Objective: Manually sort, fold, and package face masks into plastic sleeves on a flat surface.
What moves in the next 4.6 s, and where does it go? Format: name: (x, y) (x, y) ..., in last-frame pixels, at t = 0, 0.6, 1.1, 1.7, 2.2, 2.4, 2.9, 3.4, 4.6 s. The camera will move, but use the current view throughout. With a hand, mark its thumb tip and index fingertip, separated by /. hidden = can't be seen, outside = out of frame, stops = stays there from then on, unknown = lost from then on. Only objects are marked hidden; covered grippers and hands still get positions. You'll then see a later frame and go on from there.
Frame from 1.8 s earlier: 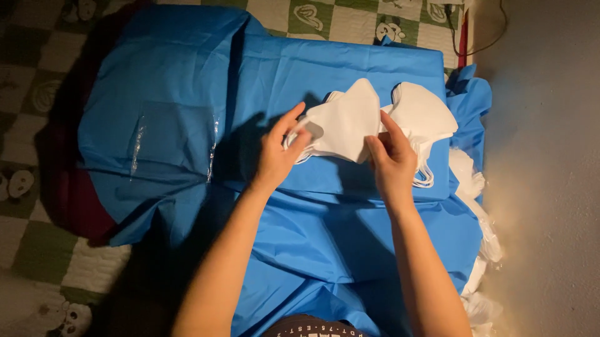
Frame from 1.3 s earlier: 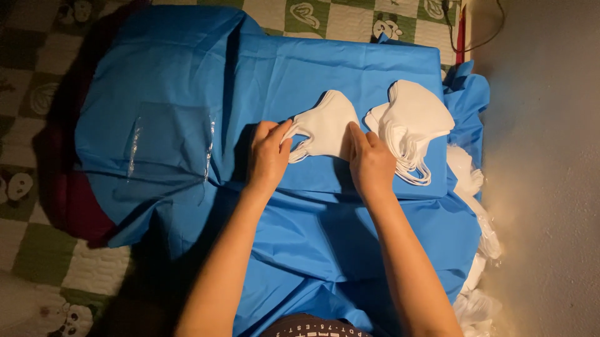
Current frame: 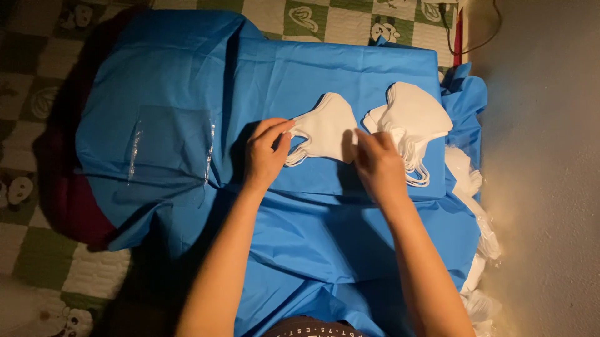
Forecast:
white folded face mask: (418, 114) (416, 113) (417, 110) (337, 115) (329, 124) stops
left hand: (289, 134)/(294, 122) (285, 129)/(288, 118) (286, 132)/(287, 118) (276, 144)/(277, 101) (288, 130)/(280, 107) (293, 133)/(290, 111) (296, 136)/(296, 120) (289, 129)/(289, 114) (291, 129)/(288, 114)
right hand: (353, 146)/(356, 132) (424, 128)/(449, 104) (447, 116)/(451, 110) (361, 136)/(369, 110) (353, 143)/(360, 118) (351, 142)/(350, 122) (354, 146)/(355, 131) (426, 126)/(452, 99) (438, 113)/(442, 107)

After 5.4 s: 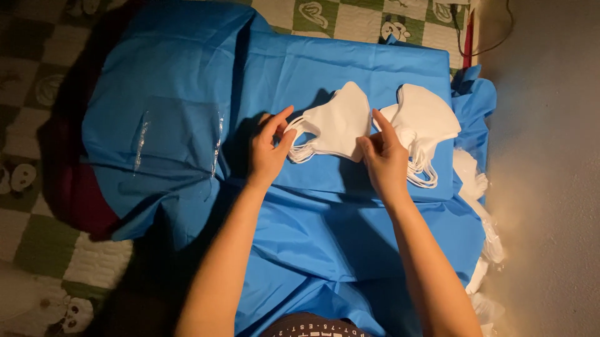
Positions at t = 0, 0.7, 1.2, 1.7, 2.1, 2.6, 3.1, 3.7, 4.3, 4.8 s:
white folded face mask: (426, 117) (426, 117) (426, 117) (422, 116) (421, 113) (379, 104) (341, 117) (336, 123) stops
left hand: (296, 131)/(293, 108) (296, 136)/(305, 117) (297, 129)/(298, 112) (298, 132)/(297, 115) (297, 132)/(297, 114) (296, 136)/(299, 112) (299, 139)/(292, 108) (299, 135)/(300, 111) stops
right hand: (360, 137)/(373, 111) (358, 142)/(354, 127) (427, 126)/(443, 102) (426, 134)/(447, 112) (436, 128)/(453, 104) (411, 113)/(415, 103) (365, 131)/(374, 108) (360, 138)/(355, 128) (385, 132)/(386, 113) (433, 127)/(457, 97)

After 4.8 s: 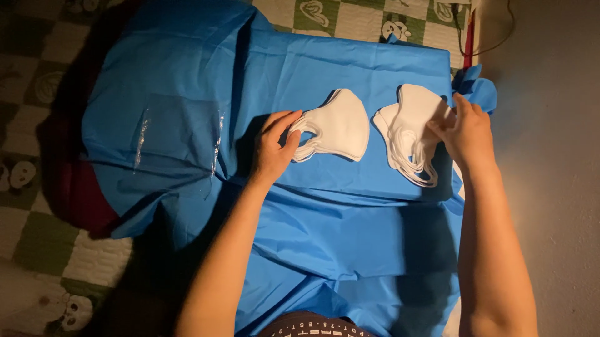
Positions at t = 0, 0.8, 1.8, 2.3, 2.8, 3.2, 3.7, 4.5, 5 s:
white folded face mask: (420, 115) (417, 108) (340, 122) (336, 123) (339, 124) (339, 124) (339, 124) hidden hidden
white folded face mask: hidden hidden (423, 118) (423, 118) (423, 118) (423, 118) (419, 116) (346, 102) (340, 118)
right hand: (433, 127)/(457, 98) (443, 111)/(446, 104) (365, 133)/(369, 113) (359, 132)/(358, 125) (371, 131)/(377, 113) (432, 124)/(454, 101) (430, 125)/(451, 107) (375, 117)/(384, 97) (361, 133)/(372, 113)

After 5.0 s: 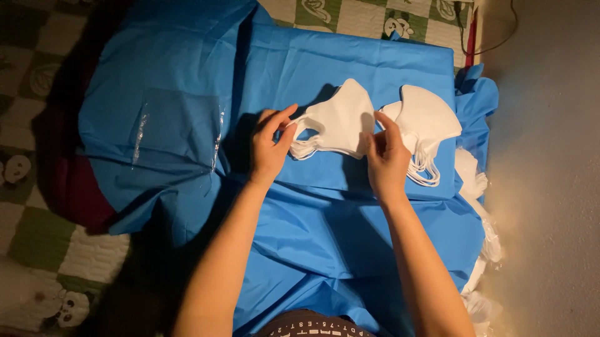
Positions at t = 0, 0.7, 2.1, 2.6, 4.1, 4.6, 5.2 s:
white folded face mask: (427, 117) (427, 117) (421, 114) (376, 108) (342, 117) stops
right hand: (364, 133)/(375, 112) (358, 136)/(357, 124) (450, 118)/(452, 112) (401, 123)/(406, 108) (394, 131)/(401, 109) (429, 127)/(454, 99) (433, 129)/(447, 107)

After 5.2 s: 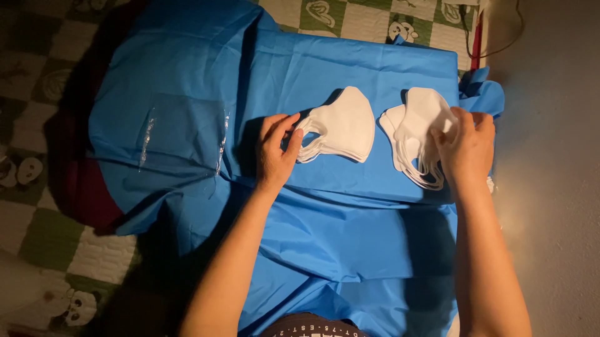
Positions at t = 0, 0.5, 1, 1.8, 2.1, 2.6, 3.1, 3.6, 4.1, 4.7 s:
white folded face mask: (427, 117) (392, 117) (355, 114) (344, 124) (345, 123) (347, 123) (347, 123) (347, 123) hidden hidden
white folded face mask: hidden hidden (430, 124) (430, 124) (430, 124) (430, 124) (427, 119) (409, 117) (362, 109) (344, 120)
left hand: (301, 133)/(298, 116) (304, 132)/(297, 103) (309, 125)/(308, 102) (302, 140)/(307, 119) (308, 139)/(306, 119) (307, 132)/(303, 115) (306, 134)/(301, 118) (303, 133)/(298, 113) (314, 127)/(309, 98) (311, 136)/(307, 113)
right hand: (439, 133)/(454, 111) (425, 128)/(428, 113) (378, 128)/(389, 106) (367, 137)/(361, 128) (369, 138)/(362, 126) (432, 129)/(449, 103) (439, 130)/(464, 100) (443, 124)/(444, 109) (380, 124)/(393, 97) (370, 133)/(363, 118)

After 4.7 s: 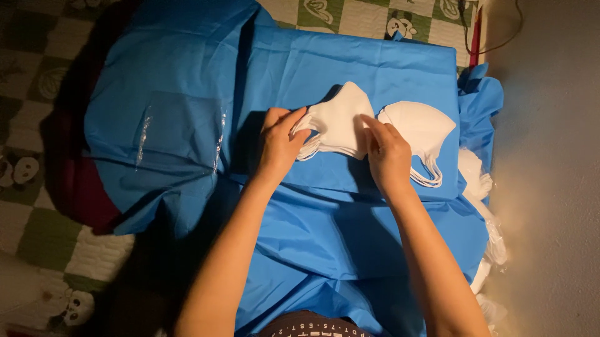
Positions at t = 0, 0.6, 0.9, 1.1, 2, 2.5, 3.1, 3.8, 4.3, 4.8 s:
white folded face mask: (421, 126) (421, 126) (421, 126) (421, 126) (366, 123) (349, 115) (345, 120) (349, 115) stops
white folded face mask: hidden hidden hidden hidden hidden (421, 129) (421, 129) (421, 129) (417, 127) (380, 134)
left hand: (309, 134)/(305, 110) (309, 128)/(299, 109) (307, 127)/(299, 110) (306, 127)/(298, 111) (326, 154)/(323, 106) (306, 127)/(304, 106) (306, 137)/(304, 118) (304, 127)/(298, 112) (304, 127)/(297, 113) (332, 154)/(323, 110)
right hand: (369, 130)/(362, 115) (418, 128)/(423, 99) (439, 128)/(447, 94) (440, 130)/(446, 92) (407, 126)/(406, 113) (373, 131)/(380, 103) (370, 133)/(363, 126) (435, 134)/(438, 98) (437, 130)/(435, 112) (420, 128)/(415, 119)

